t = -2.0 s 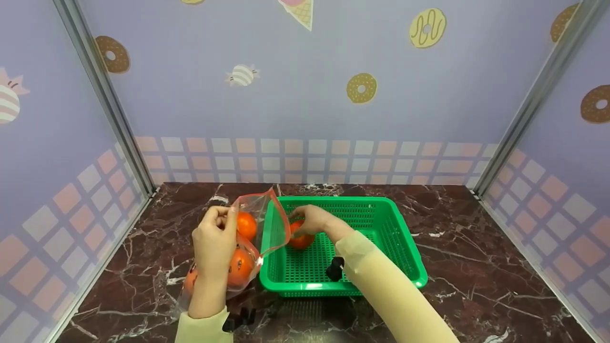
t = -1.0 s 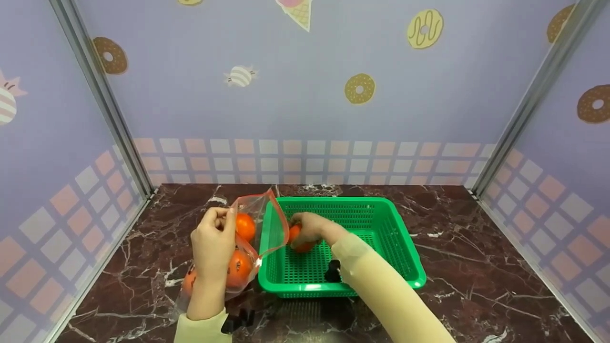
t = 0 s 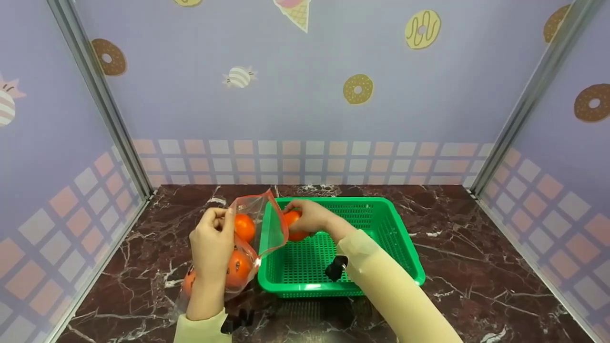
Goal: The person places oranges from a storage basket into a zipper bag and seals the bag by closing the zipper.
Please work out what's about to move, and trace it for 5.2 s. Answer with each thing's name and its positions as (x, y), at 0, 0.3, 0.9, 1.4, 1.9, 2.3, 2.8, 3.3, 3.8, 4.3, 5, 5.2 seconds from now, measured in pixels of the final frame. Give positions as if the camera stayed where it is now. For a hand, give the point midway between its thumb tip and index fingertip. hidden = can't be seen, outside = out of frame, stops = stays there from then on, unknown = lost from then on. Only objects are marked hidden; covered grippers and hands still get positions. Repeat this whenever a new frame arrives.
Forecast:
orange: (295, 226) (295, 222) (301, 210) (304, 210) (296, 215) (278, 225) (266, 231) (236, 254) (236, 256) (236, 256) (226, 259) (221, 259)
left hand: (229, 208) (229, 208) (229, 208) (229, 208) (228, 208) (229, 208) (228, 208) (224, 208) (224, 207) (223, 208) (216, 208) (209, 207)
right hand: (280, 219) (282, 214) (289, 198) (296, 195) (289, 201) (270, 211) (255, 219) (257, 217) (283, 210) (276, 230) (270, 229) (266, 225)

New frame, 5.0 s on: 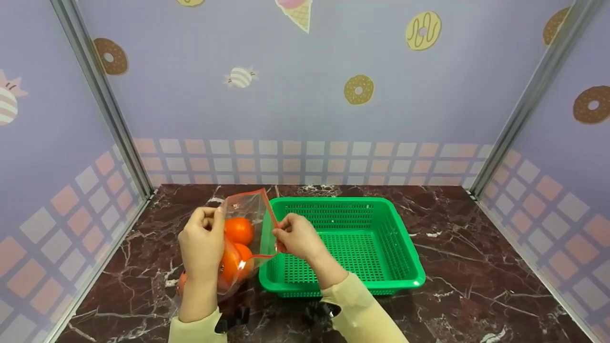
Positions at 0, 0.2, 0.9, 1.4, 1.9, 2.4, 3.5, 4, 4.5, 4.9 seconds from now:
clear zipper bag with red seal: (234, 248) (232, 244) (225, 238) (228, 240) (232, 240) (227, 243) (193, 239) (204, 243) (209, 244) (213, 245)
orange: (227, 258) (222, 258) (217, 255) (221, 260) (221, 262) (218, 260) (164, 248) (178, 252) (184, 253) (188, 252)
left hand: (217, 208) (210, 206) (184, 184) (202, 192) (231, 241) (207, 233) (122, 195) (137, 200) (153, 199) (161, 198)
right hand: (271, 229) (267, 224) (245, 183) (236, 185) (235, 186) (243, 182) (257, 185) (256, 186) (187, 197) (169, 200)

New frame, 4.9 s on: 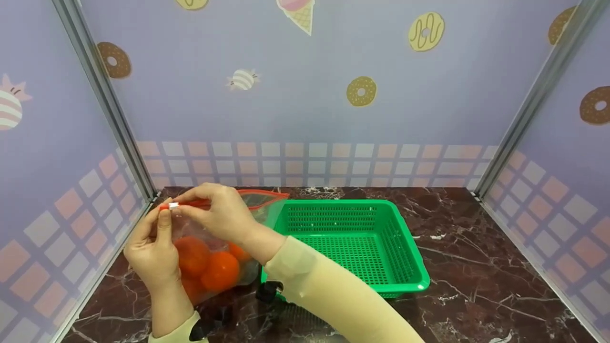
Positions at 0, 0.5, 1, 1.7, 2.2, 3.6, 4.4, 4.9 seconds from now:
clear zipper bag with red seal: (215, 249) (216, 249) (210, 250) (208, 250) (205, 251) (201, 252) (202, 251) (208, 250)
orange: (191, 256) (191, 258) (184, 259) (181, 260) (179, 262) (175, 264) (174, 264) (182, 263)
left hand: (164, 201) (164, 203) (152, 205) (146, 206) (140, 208) (132, 210) (132, 211) (151, 208)
right hand: (172, 203) (172, 205) (189, 205) (211, 202) (228, 198) (257, 194) (265, 191) (210, 251)

